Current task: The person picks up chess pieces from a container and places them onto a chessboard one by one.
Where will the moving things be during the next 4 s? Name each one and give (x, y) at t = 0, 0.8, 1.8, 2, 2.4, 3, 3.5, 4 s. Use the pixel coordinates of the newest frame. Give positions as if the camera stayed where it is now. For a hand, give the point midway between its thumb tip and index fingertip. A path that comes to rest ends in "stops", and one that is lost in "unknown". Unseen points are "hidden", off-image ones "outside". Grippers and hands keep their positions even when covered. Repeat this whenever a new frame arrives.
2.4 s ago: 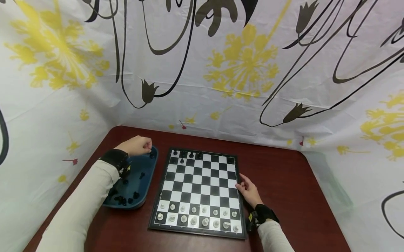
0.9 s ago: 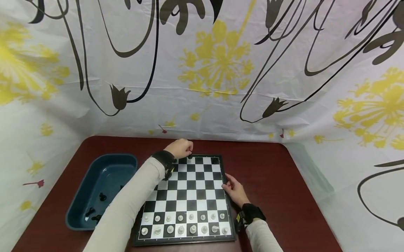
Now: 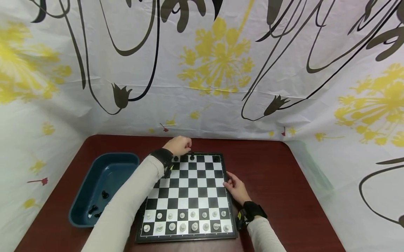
black chess knight: (105, 195) (105, 195) (103, 196) (103, 196) (104, 194) (113, 173) (141, 158) (175, 153)
left hand: (192, 148) (129, 153) (104, 194) (103, 197) (101, 195) (112, 174) (143, 158) (176, 152)

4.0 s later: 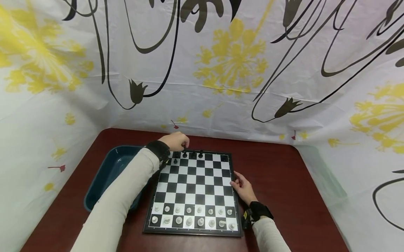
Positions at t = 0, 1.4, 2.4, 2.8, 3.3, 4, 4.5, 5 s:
black chess knight: (185, 149) (219, 156) stops
black chess bishop: (128, 199) (128, 199) (128, 199) (128, 199) (128, 199) (128, 199) (127, 197) (128, 181)
left hand: (186, 149) (221, 156) (193, 151) (169, 149) (140, 158) (128, 191) (128, 199) (128, 182)

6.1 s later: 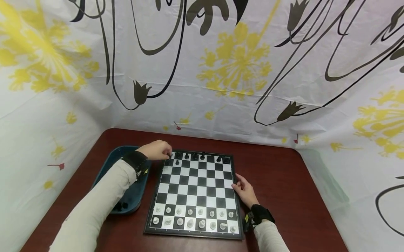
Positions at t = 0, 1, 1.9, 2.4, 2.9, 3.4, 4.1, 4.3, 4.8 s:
black chess bishop: (170, 155) (213, 158) stops
left hand: (172, 157) (216, 160) (214, 155) (186, 144) (151, 148) (139, 160) (138, 181) (137, 181) (138, 178)

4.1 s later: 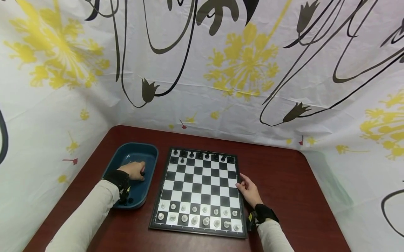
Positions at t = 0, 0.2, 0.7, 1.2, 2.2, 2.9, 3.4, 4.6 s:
black chess pawn: (143, 174) (143, 174) (143, 171) (147, 164) (157, 150) (187, 153) (192, 158) (190, 161)
left hand: (144, 178) (144, 178) (144, 174) (141, 168) (158, 151) (188, 153) (194, 157) (190, 156)

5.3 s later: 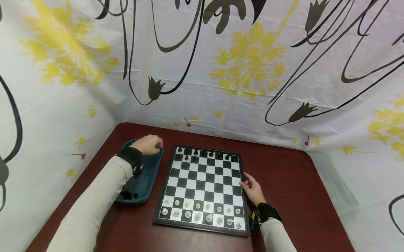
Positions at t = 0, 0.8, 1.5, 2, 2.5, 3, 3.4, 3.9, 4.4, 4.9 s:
black chess pawn: (135, 195) (135, 195) (136, 195) (138, 189) (139, 169) (155, 155) (174, 152) (196, 156) (205, 159) (205, 160)
left hand: (162, 150) (138, 178) (140, 197) (138, 189) (140, 170) (157, 157) (177, 153) (198, 157) (207, 159) (208, 160)

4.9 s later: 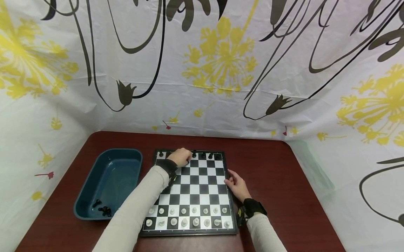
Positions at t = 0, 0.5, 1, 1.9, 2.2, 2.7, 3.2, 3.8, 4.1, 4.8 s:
black chess pawn: (97, 203) (97, 203) (97, 203) (97, 203) (97, 203) (97, 203) (97, 203) (102, 202) (106, 195) (105, 186)
left hand: (189, 162) (181, 159) (154, 159) (118, 167) (108, 176) (103, 191) (101, 203) (99, 207) (102, 199) (103, 188)

